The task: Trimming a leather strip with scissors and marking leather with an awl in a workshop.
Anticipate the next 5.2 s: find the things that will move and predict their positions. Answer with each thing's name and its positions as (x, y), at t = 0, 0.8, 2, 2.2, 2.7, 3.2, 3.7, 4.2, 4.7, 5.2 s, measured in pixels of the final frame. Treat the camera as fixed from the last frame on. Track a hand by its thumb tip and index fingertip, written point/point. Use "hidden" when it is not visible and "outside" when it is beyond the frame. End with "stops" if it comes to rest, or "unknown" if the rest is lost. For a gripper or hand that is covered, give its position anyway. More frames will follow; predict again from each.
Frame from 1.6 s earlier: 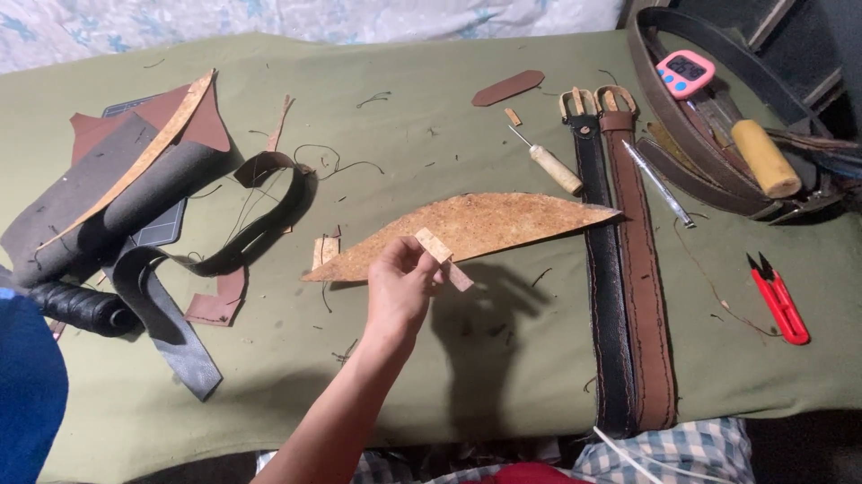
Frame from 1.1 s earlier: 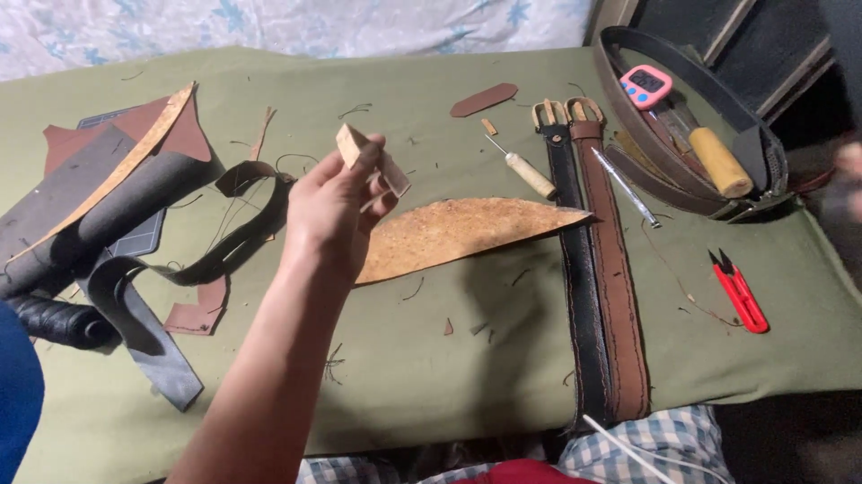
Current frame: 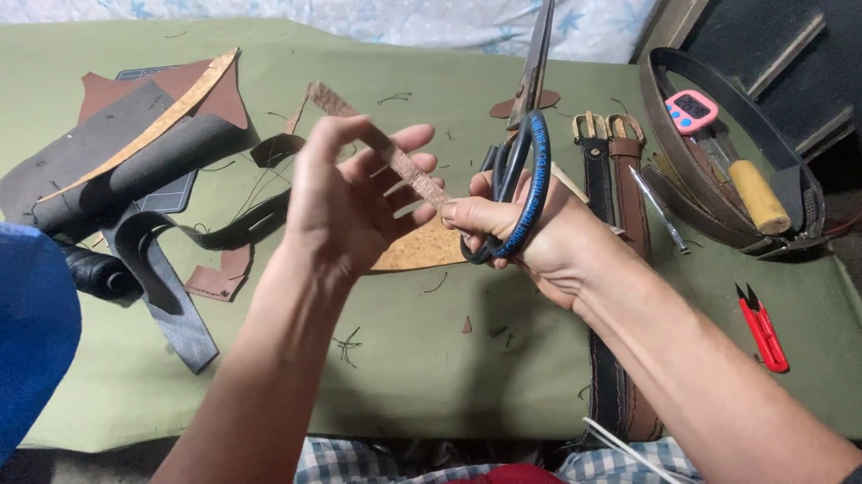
narrow tan leather strip: (387, 148) (409, 138) (372, 120) (366, 114) (360, 110) (367, 108) (377, 111) stops
large blue-handled scissors: (521, 134) (535, 143) (484, 237) (490, 233) (474, 258) (475, 263) (476, 260) (478, 255) (481, 261) (481, 263)
left hand: (377, 125)/(418, 132) (403, 134)/(414, 142) (384, 139)/(372, 126) (385, 135)/(373, 104) (388, 158)/(356, 91) (395, 155)/(361, 90) (402, 155)/(374, 94) (403, 157)/(375, 95) (406, 158)/(379, 94) (410, 160)/(379, 98)
right hand: (440, 205)/(470, 190) (434, 199)/(465, 191) (464, 266)/(477, 311) (475, 246)/(471, 319) (474, 269)/(471, 338) (478, 278)/(479, 343) (480, 270)/(476, 343) (467, 281)/(495, 347) (471, 314)/(532, 368) (478, 320)/(537, 371)

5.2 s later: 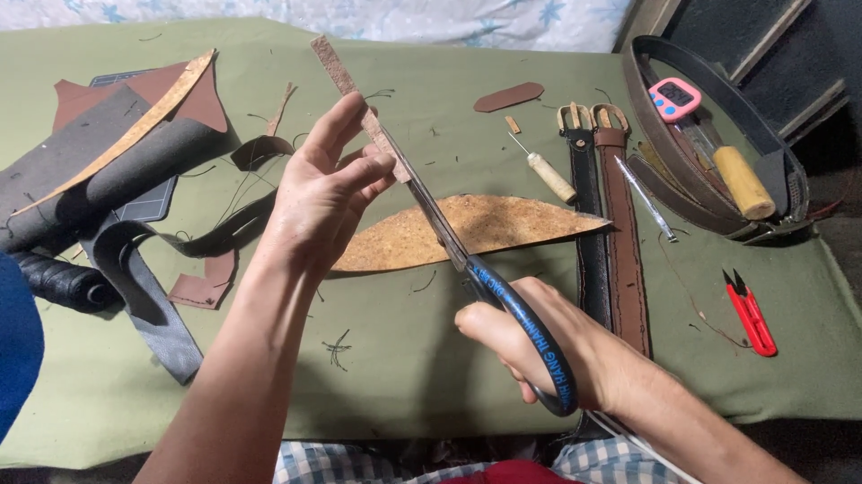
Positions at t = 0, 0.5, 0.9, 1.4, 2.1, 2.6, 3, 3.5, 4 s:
narrow tan leather strip: (362, 112) (367, 120) (378, 159) (389, 172) (378, 143) (378, 148) (380, 144) (384, 138) (389, 132)
large blue-handled scissors: (466, 263) (467, 266) (473, 287) (474, 301) (466, 290) (462, 289) (464, 284) (470, 284) (473, 285)
left hand: (390, 160)/(358, 97) (394, 165)/(364, 108) (400, 200)/(380, 154) (403, 210)/(393, 209) (394, 189)/(384, 183) (395, 190)/(386, 183) (398, 187)/(390, 179) (403, 185)/(393, 175) (407, 179)/(397, 169)
right hand: (465, 321)/(525, 371) (464, 319)/(523, 362) (469, 332)/(524, 376) (462, 341)/(502, 390) (474, 292)/(464, 372) (471, 291)/(468, 377) (465, 287)/(471, 373) (455, 313)/(488, 365) (460, 321)/(502, 369)

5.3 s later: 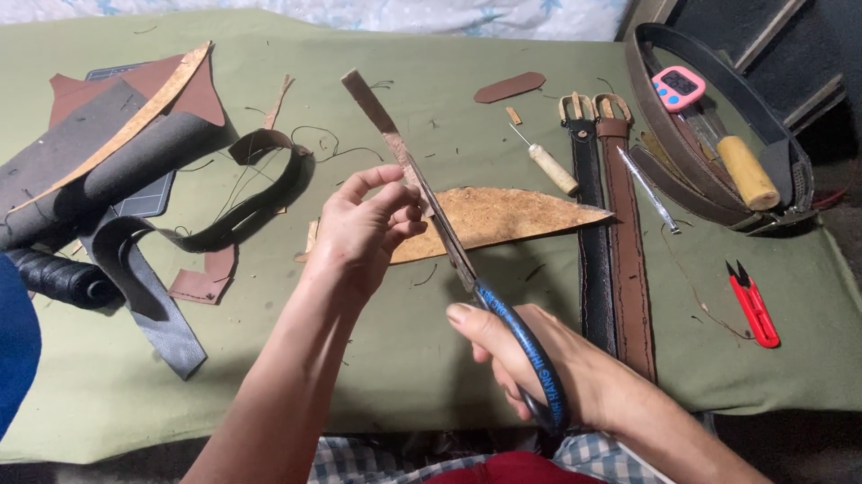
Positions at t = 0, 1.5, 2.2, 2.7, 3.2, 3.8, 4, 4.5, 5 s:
left hand: (411, 189)/(398, 174) (411, 183)/(406, 181) (412, 188)/(399, 170) (396, 148)/(392, 166) (399, 144)/(399, 158) (410, 181)/(391, 166) stops
right hand: (455, 311)/(485, 375) (464, 318)/(514, 378) (461, 312)/(482, 363) (456, 312)/(476, 367) (461, 303)/(463, 362) (456, 308)/(485, 371) (459, 311)/(497, 369) (456, 317)/(517, 420) (458, 317)/(524, 414)

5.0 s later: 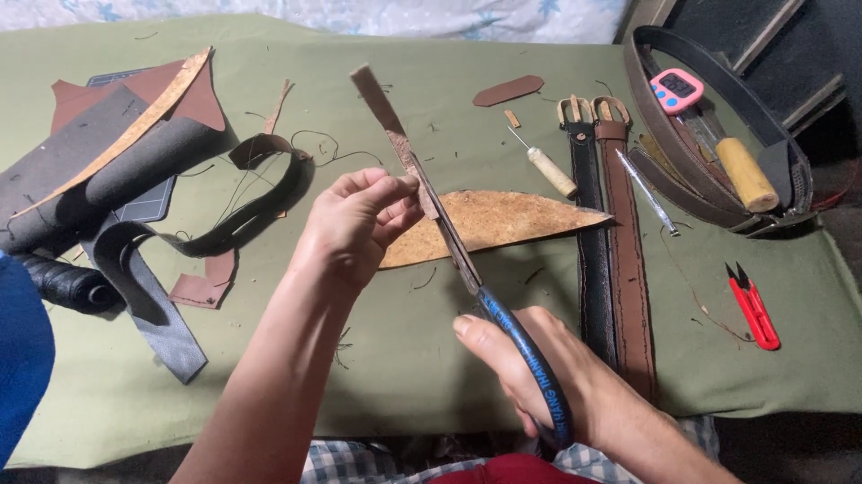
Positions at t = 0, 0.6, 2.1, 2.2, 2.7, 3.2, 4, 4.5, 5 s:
narrow tan leather strip: (400, 142) (394, 145) (398, 154) (398, 154) (396, 161) (397, 161) (396, 151) (401, 152) (405, 152)
left hand: (408, 181)/(382, 180) (409, 184)/(397, 181) (410, 187)/(413, 192) (409, 188)/(412, 192) (405, 195)/(410, 198) (407, 182)/(404, 198) (401, 176)/(396, 192) (406, 179)/(404, 193) (409, 179)/(410, 193)
right hand: (457, 321)/(522, 418) (479, 294)/(480, 373) (451, 316)/(515, 397) (450, 317)/(523, 407) (449, 319)/(528, 404) (452, 317)/(505, 384) (469, 294)/(485, 378) (460, 294)/(491, 374) (448, 305)/(520, 406)

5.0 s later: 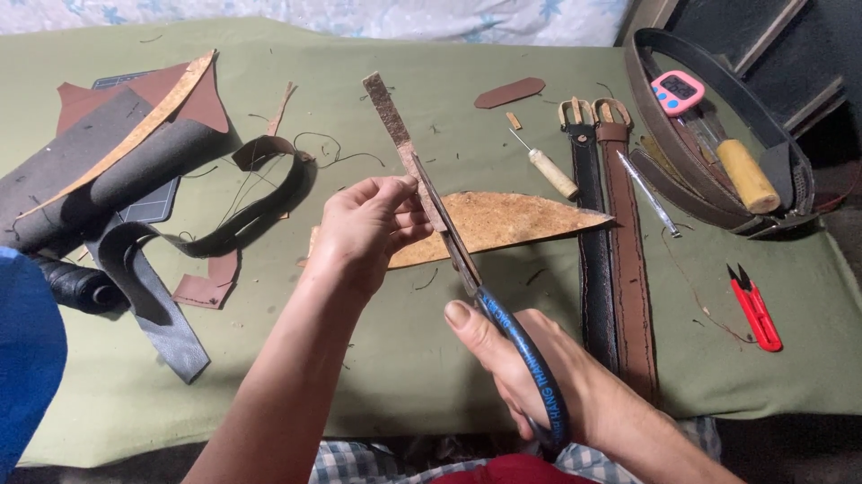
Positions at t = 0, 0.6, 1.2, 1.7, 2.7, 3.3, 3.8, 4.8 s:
right hand: (449, 306)/(520, 406) (450, 309)/(523, 402) (457, 307)/(494, 387) (457, 298)/(499, 372) (452, 302)/(510, 374) (474, 294)/(471, 374) (457, 299)/(481, 377) (455, 318)/(521, 412)

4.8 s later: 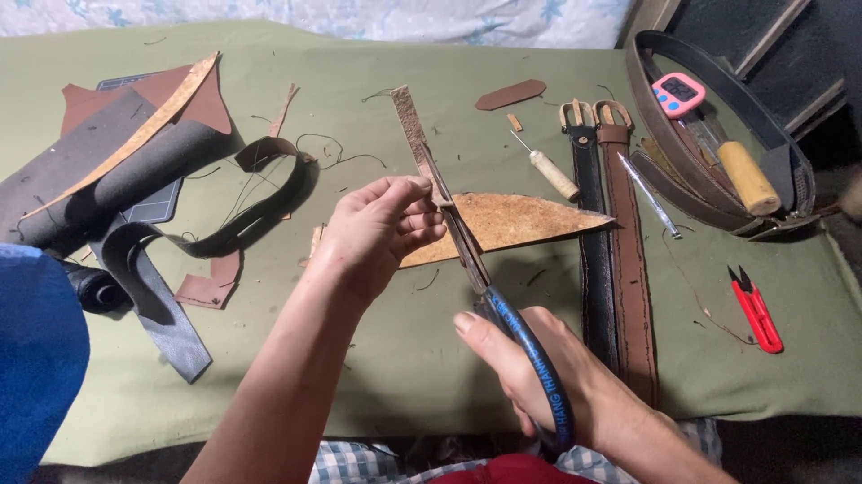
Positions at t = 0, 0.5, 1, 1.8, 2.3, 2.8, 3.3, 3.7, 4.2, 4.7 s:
narrow tan leather strip: (422, 153) (415, 151) (419, 159) (415, 162) (414, 165) (420, 171) (420, 172) (418, 173) (419, 175) (428, 181)
left hand: (426, 183)/(428, 193) (417, 167)/(418, 182) (425, 180)/(427, 191) (418, 179)/(416, 192) (411, 170)/(411, 187) (417, 174)/(424, 194) (419, 177)/(420, 196) (416, 178)/(418, 196) (419, 183)/(422, 195) (429, 193)/(433, 204)
right hand: (456, 319)/(521, 413) (456, 321)/(517, 382) (458, 323)/(494, 379) (459, 322)/(517, 388) (455, 326)/(499, 388) (452, 319)/(493, 395) (452, 320)/(516, 403) (455, 320)/(513, 392) (453, 316)/(492, 388) (452, 313)/(507, 381)

